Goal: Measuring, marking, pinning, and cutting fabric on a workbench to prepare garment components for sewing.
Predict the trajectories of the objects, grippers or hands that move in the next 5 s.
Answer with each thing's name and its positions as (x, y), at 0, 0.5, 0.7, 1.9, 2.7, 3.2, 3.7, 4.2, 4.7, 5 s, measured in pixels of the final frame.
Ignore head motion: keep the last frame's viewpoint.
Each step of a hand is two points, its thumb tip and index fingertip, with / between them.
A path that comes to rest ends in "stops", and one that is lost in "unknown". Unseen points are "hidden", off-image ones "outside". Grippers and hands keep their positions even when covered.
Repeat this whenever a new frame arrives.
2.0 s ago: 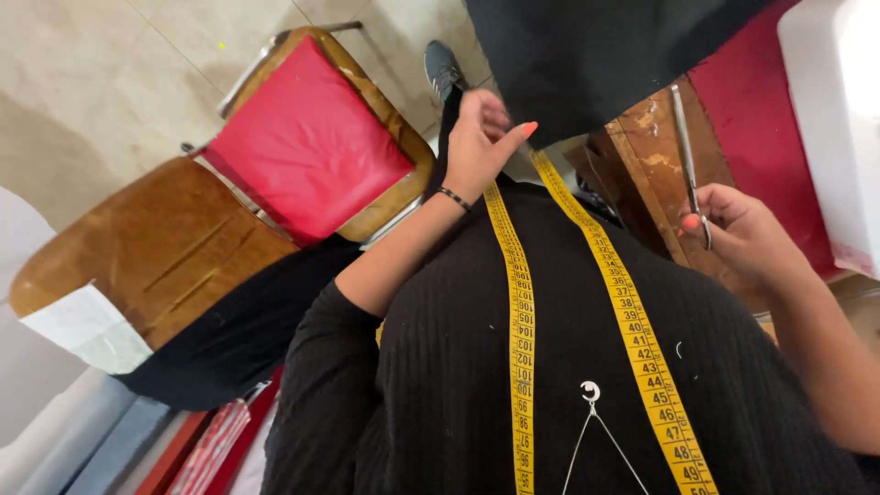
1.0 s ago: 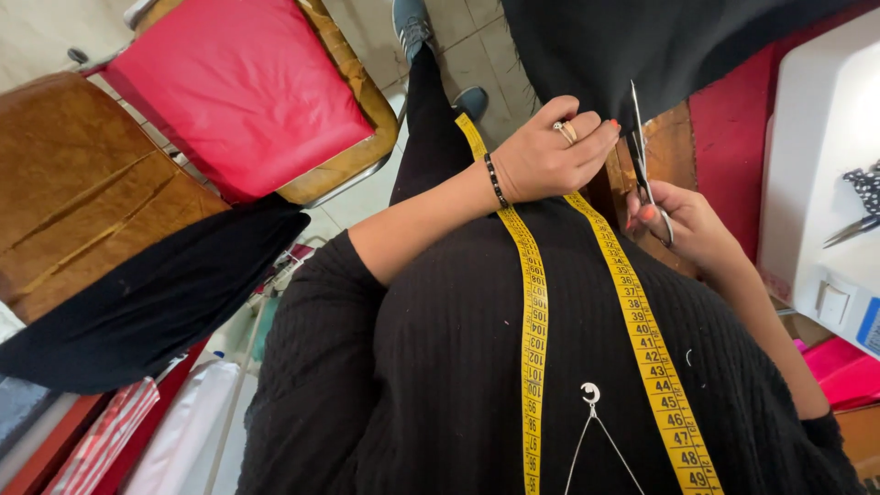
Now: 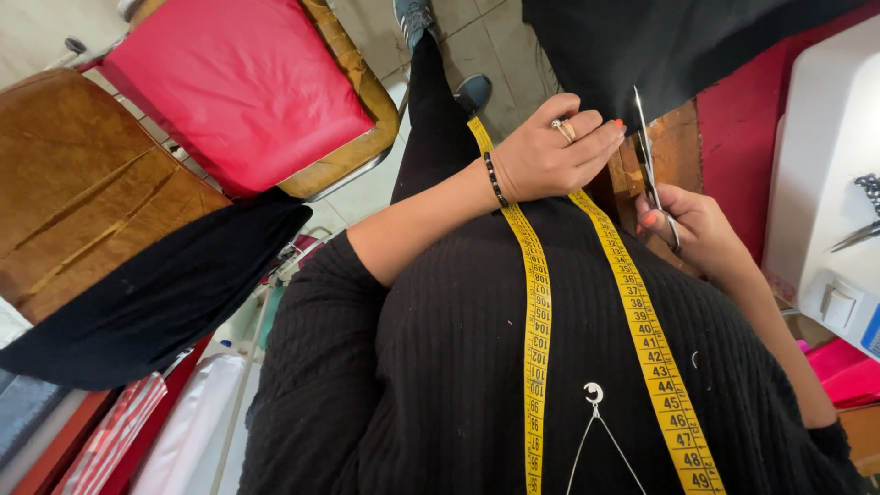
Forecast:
metal tailor scissors: (650, 176) (650, 175) (651, 166) (640, 132) (634, 111) (636, 88) (633, 40) (628, 27) outside outside
large black fabric piece: (653, 49) (660, 36) (660, 31) (645, 20) outside outside outside outside outside outside
left hand: (615, 137)/(615, 134) (621, 125)/(620, 125) (624, 125)/(625, 124) (608, 128)/(603, 127) (589, 123)/(593, 122) (591, 118)/(593, 116) (595, 120)/(599, 119) (589, 98)/(579, 100) (577, 80)/(566, 97) (575, 79)/(566, 94)
right hand: (638, 215)/(644, 224) (637, 218)/(646, 230) (643, 216)/(647, 224) (629, 180)/(636, 190) (624, 166)/(633, 180) (615, 142)/(627, 164) (613, 104)/(637, 124) (606, 93)/(630, 116) (598, 56)/(619, 80) (593, 17)/(613, 47)

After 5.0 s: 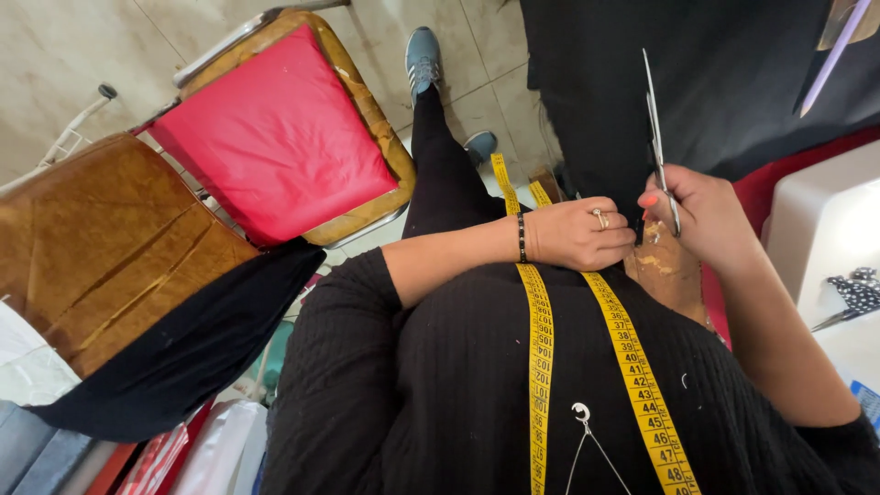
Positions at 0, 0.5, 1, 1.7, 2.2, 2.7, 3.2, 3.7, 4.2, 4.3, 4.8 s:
metal tailor scissors: (657, 144) (655, 121) (658, 96) (672, 36) outside outside outside outside outside outside outside
large black fabric piece: (694, 89) (694, 67) (710, 33) outside outside outside outside outside outside outside outside
left hand: (629, 246)/(618, 247) (627, 236)/(617, 237) (639, 227)/(616, 227) (644, 212)/(636, 212) (641, 206)/(635, 207) (663, 201)/(682, 212) (668, 181)/(685, 196) (658, 183)/(673, 199) stops
right hand: (637, 193)/(649, 208) (632, 173)/(646, 191) (639, 152)/(649, 170) (654, 98)/(664, 118) (648, 65)/(661, 88) (645, 36)/(662, 64) outside/(648, 13) outside outside outside outside

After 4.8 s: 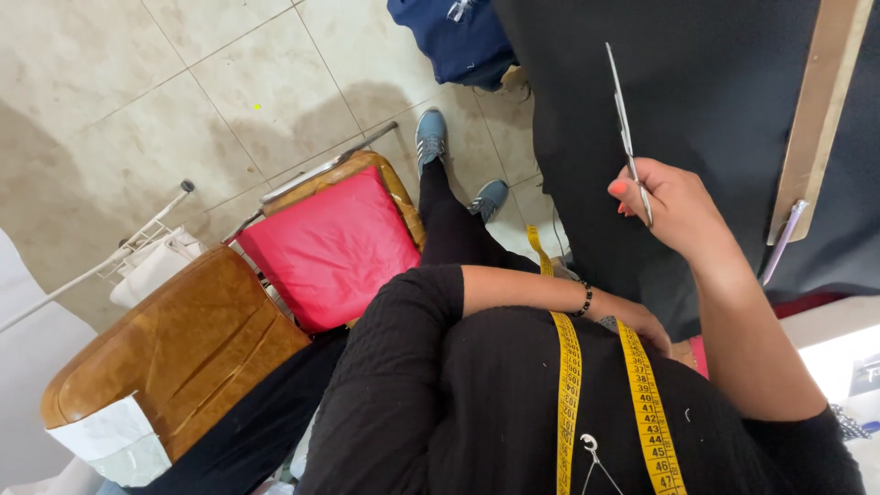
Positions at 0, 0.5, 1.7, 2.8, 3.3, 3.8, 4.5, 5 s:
metal tailor scissors: (626, 138) (619, 107) (623, 59) outside outside outside outside outside
large black fabric piece: (708, 135) (707, 117) (754, 41) outside outside outside outside outside
long black fabric strip: hidden hidden (537, 2) outside outside outside outside outside
left hand: (654, 357)/(667, 365) (651, 358)/(658, 367) (583, 58)/(550, 81) (571, 41)/(547, 62) (569, 27)/(548, 47) (565, 23)/(541, 46) (561, 13)/(530, 42) (567, 14)/(531, 40)
right hand: (611, 179)/(620, 201) (602, 149)/(615, 171) (608, 100)/(622, 137) (573, 33)/(586, 64) outside/(581, 25) outside outside outside

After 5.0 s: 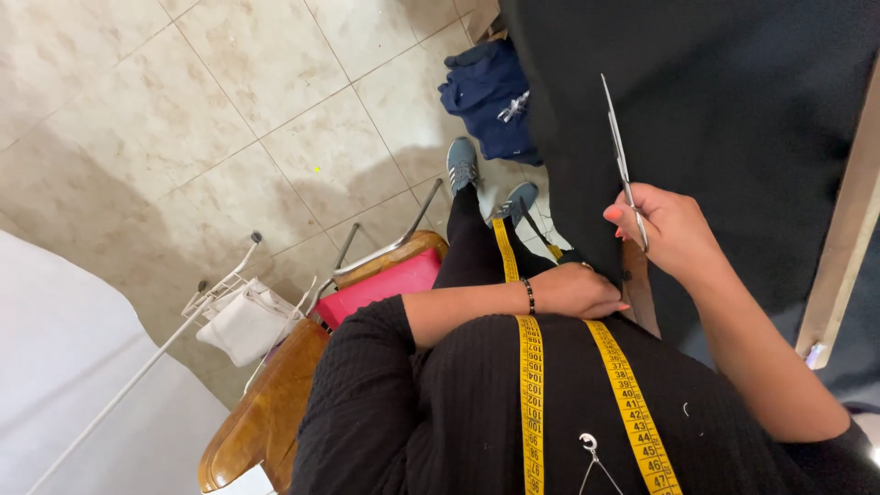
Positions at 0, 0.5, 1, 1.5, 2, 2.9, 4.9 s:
metal tailor scissors: (622, 165) (609, 131) (593, 85) (578, 40) (592, 30) (823, 353) hidden
large black fabric piece: (736, 165) (728, 132) (717, 102) (713, 83) (757, 87) (805, 445) outside
long black fabric strip: (580, 179) (566, 154) (562, 137) (561, 128) (540, 145) (581, 438) outside
left hand: (625, 310)/(596, 306) (614, 302)/(587, 298) (606, 300)/(579, 293) (601, 295)/(577, 289) (606, 290)/(587, 286) (674, 439)/(714, 403) outside
right hand: (604, 206)/(616, 225) (591, 177)/(606, 194) (577, 135)/(593, 156) (560, 89)/(581, 111) (569, 92)/(603, 116) (804, 371)/outside unknown

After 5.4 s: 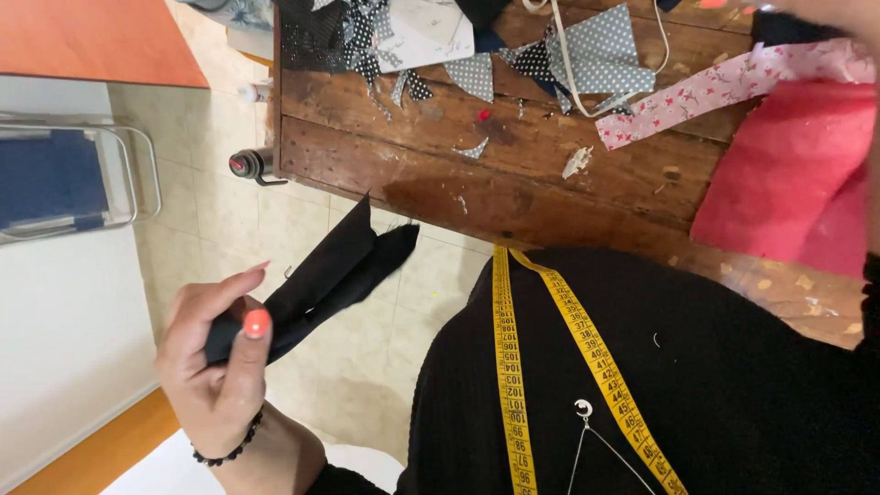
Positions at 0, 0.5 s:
long black fabric strip: (323, 282) (385, 247)
left hand: (261, 316)/(256, 276) (353, 263)/(359, 180)

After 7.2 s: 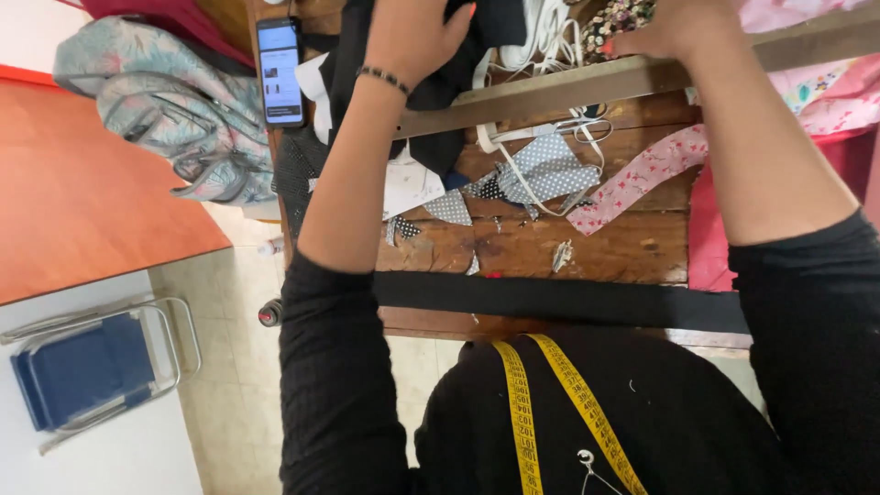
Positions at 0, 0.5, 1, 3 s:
large black fabric piece: (447, 96) (376, 100) (367, 135) (367, 135)
sequined pincushion: (619, 28) (645, 93) (677, 170) (634, 202)
white elastic band: (520, 176) (520, 176) (533, 180) (579, 134)
left hand: (467, 12)/outside (471, 108)/(459, 52) (527, 204)/(523, 152) unknown

